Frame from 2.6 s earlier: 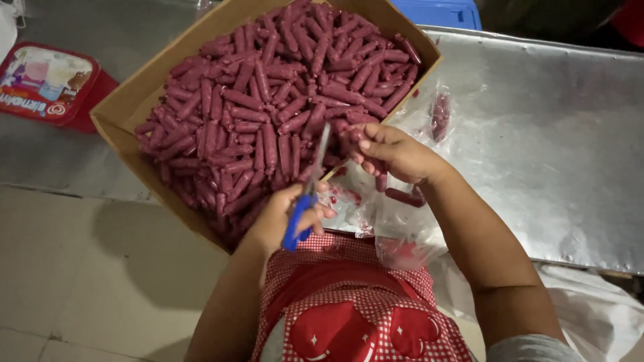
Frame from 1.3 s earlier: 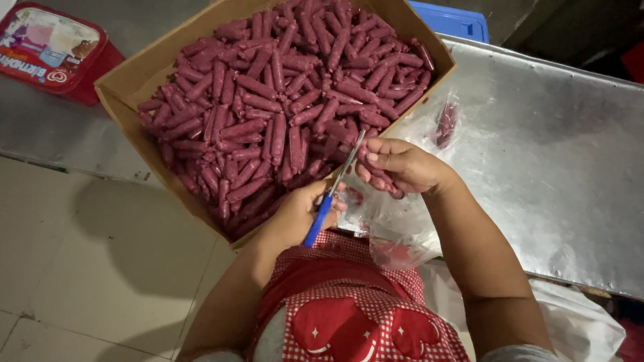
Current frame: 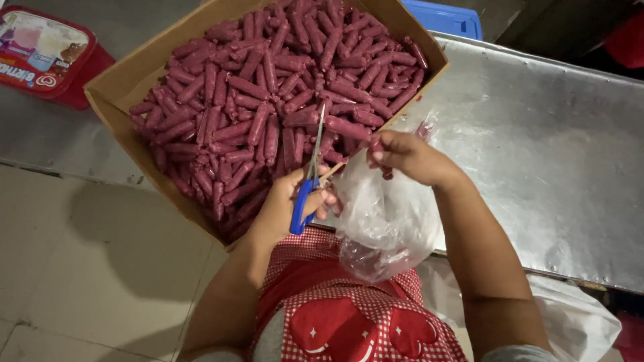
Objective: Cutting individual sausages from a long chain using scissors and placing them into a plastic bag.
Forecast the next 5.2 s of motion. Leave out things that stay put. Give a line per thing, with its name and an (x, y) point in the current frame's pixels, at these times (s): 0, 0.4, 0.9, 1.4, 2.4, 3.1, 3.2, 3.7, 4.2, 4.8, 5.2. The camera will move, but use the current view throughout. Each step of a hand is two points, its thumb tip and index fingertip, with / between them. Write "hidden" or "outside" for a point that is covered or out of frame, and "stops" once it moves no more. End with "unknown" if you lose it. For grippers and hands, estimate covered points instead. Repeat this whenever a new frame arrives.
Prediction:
blue-handled scissors: (311, 178) (313, 173) (346, 183) (318, 168) (330, 172) (341, 174) (339, 173) (320, 179) (319, 171) (319, 171) (391, 155)
clear plastic bag: (386, 209) (386, 212) (397, 218) (389, 216) (381, 208) (383, 198) (382, 198) (370, 194) (368, 191) (380, 193) (392, 197)
chain of red sausage links: (376, 149) (385, 152) (384, 124) (365, 142) (376, 122) (387, 104) (382, 105) (356, 76) hidden hidden hidden
chain of red sausage links: (425, 131) hidden hidden hidden hidden hidden hidden hidden hidden hidden (424, 161)
left hand: (327, 197)/(329, 171) (330, 190)/(332, 166) (355, 206)/(360, 176) (333, 187)/(335, 161) (343, 191)/(341, 180) (324, 188)/(335, 157) (321, 187)/(332, 156) (307, 181)/(315, 155) (310, 187)/(313, 162) (312, 191)/(313, 161) (399, 178)/(390, 147)
right hand: (372, 158)/(370, 157) (383, 153)/(376, 150) (384, 137)/(378, 127) (366, 160)/(364, 156) (367, 130)/(363, 132) (380, 98)/(375, 88) (374, 98)/(370, 88) (345, 73)/(351, 65) (362, 176)/(357, 160) (392, 181)/(390, 170) (403, 174)/(404, 169)

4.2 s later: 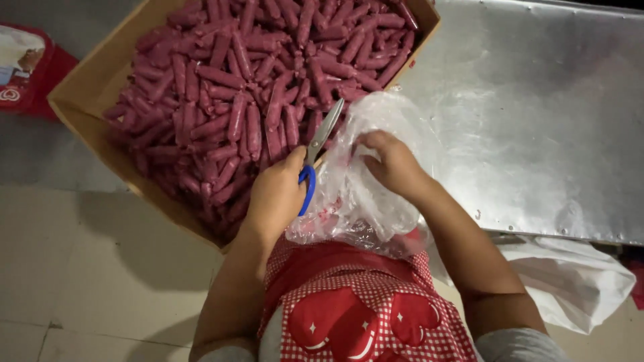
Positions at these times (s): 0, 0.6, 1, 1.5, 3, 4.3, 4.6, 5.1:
blue-handled scissors: (311, 161) (310, 161) (386, 135) (386, 146) (427, 181) (284, 145) (299, 170) (292, 149)
clear plastic bag: (365, 176) (379, 174) (393, 179) (420, 186) (425, 170) (389, 200) stops
chain of red sausage links: hidden hidden (420, 137) (571, 122) hidden (344, 108) (367, 112) (340, 121)
left hand: (304, 179)/(303, 152) (306, 183)/(303, 151) (397, 159)/(384, 126) (371, 151)/(381, 138) (420, 190)/(429, 174) (302, 170)/(304, 141) (311, 197)/(315, 167) (310, 181)/(312, 147)
right hand: (357, 160)/(350, 144) (391, 161)/(387, 149) (401, 152)/(402, 147) (613, 101)/(594, 108) unknown

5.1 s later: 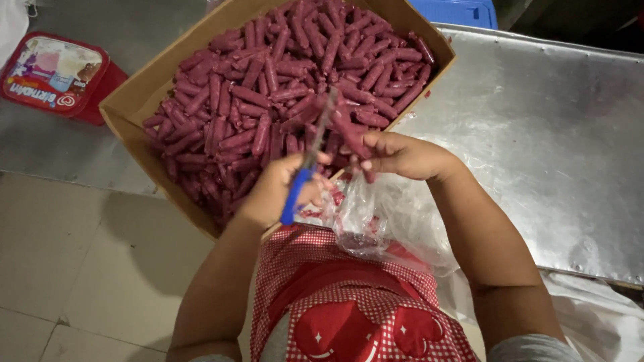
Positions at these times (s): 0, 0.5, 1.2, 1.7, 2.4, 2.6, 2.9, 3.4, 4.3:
blue-handled scissors: (309, 163) (315, 193) (307, 191) (325, 199) (280, 177) (288, 183) (285, 184) (281, 180) (281, 181)
cardboard box of sausages: (278, 101) (278, 101) (278, 101) (278, 101) (265, 123) (269, 122) (271, 121) stops
clear plastic bag: (395, 215) (395, 215) (395, 215) (395, 215) (395, 215) (414, 192) (439, 183) (501, 157) (513, 158)
bunch of sausage casing scraps: (327, 204) (327, 204) (327, 204) (327, 204) (327, 204) (327, 204) (327, 204) (327, 204) (382, 169)
left hand: (322, 193)/(327, 163) (320, 217)/(329, 190) (316, 217)/(320, 193) (329, 223)/(329, 212) (301, 193)/(294, 167) (304, 195)/(299, 169) (306, 202)/(300, 177) (299, 196)/(296, 174) (301, 197)/(296, 175)
right hand: (359, 166)/(349, 160) (367, 147)/(353, 139) (366, 158)/(363, 155) (366, 169)/(351, 153) (393, 215)/(396, 191) (352, 254)/(356, 210) (373, 226)/(372, 200) (444, 166)/(448, 146) (363, 183)/(365, 171)

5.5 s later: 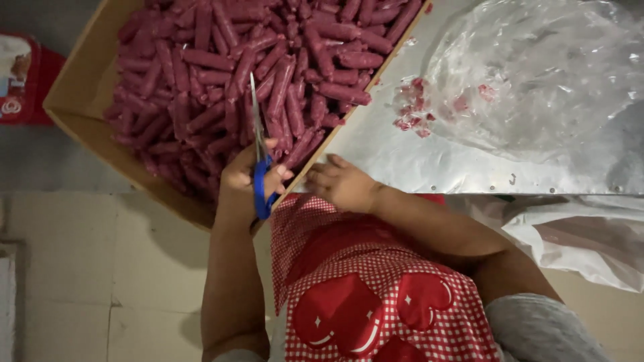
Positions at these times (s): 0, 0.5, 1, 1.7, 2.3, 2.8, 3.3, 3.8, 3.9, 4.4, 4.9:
cardboard box of sausages: (241, 70) (240, 69) (236, 68) (240, 67) (234, 64) (237, 65) (236, 66) (230, 68) (231, 67) (231, 67) (228, 71)
clear plastic bag: (528, 78) (528, 78) (528, 78) (528, 78) (528, 78) (528, 78) (528, 78) (528, 78) (528, 78) (528, 78) (571, 59)
bunch of sausage casing scraps: (414, 107) (431, 101) (414, 110) (414, 110) (414, 110) (410, 94) (439, 54) (610, 32) (609, 39) (566, 61) (566, 61)
right hand: (311, 189)/(307, 185) (370, 100)/(369, 93) (410, 60)/(404, 45) (434, 19)/(434, 21) (408, 82)/(409, 69) (376, 99)/(387, 77) (422, 43)/(421, 56) outside outside/(617, 15) (436, 111)/(432, 106) (480, 84)/(474, 77)

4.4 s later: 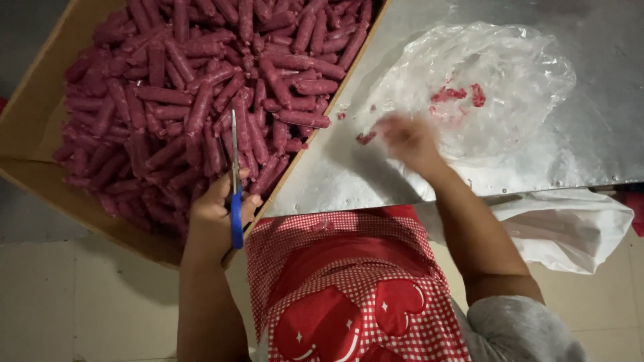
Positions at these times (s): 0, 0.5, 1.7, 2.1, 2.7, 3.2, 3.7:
blue-handled scissors: (235, 186) (236, 189) (237, 187) (236, 186) (228, 188) (89, 255) (101, 220)
cardboard box of sausages: (189, 101) (187, 104) (189, 99) (190, 99) (203, 92) (225, 92) (227, 85)
clear plastic bag: (473, 93) (501, 76) (490, 75) stops
left hand: (254, 199)/(243, 173) (255, 201)/(245, 176) (258, 198)/(246, 173) (256, 198)/(251, 173) (246, 196)/(233, 172) (123, 238)/(91, 240) (134, 212)/(93, 209)
right hand: (394, 128)/(390, 123) (431, 99)/(425, 94) (420, 98)/(414, 100) outside/(567, 4) (446, 30)/(465, 1) outside (394, 12)/(403, 21)

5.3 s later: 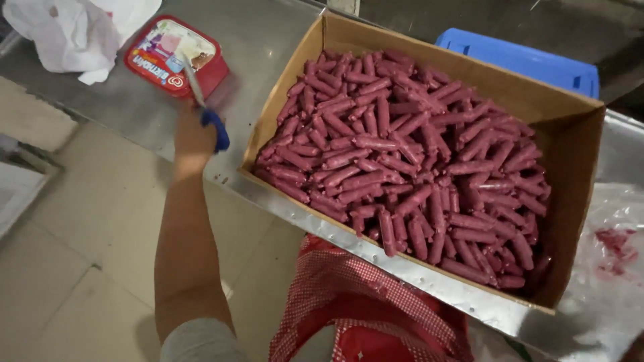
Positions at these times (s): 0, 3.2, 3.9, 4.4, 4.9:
clear plastic bag: (609, 256) outside hidden hidden hidden
bunch of sausage casing scraps: (615, 249) outside hidden hidden hidden
right hand: (608, 314)/(641, 337) outside outside (575, 253)/(578, 237) (594, 300)/(587, 297)

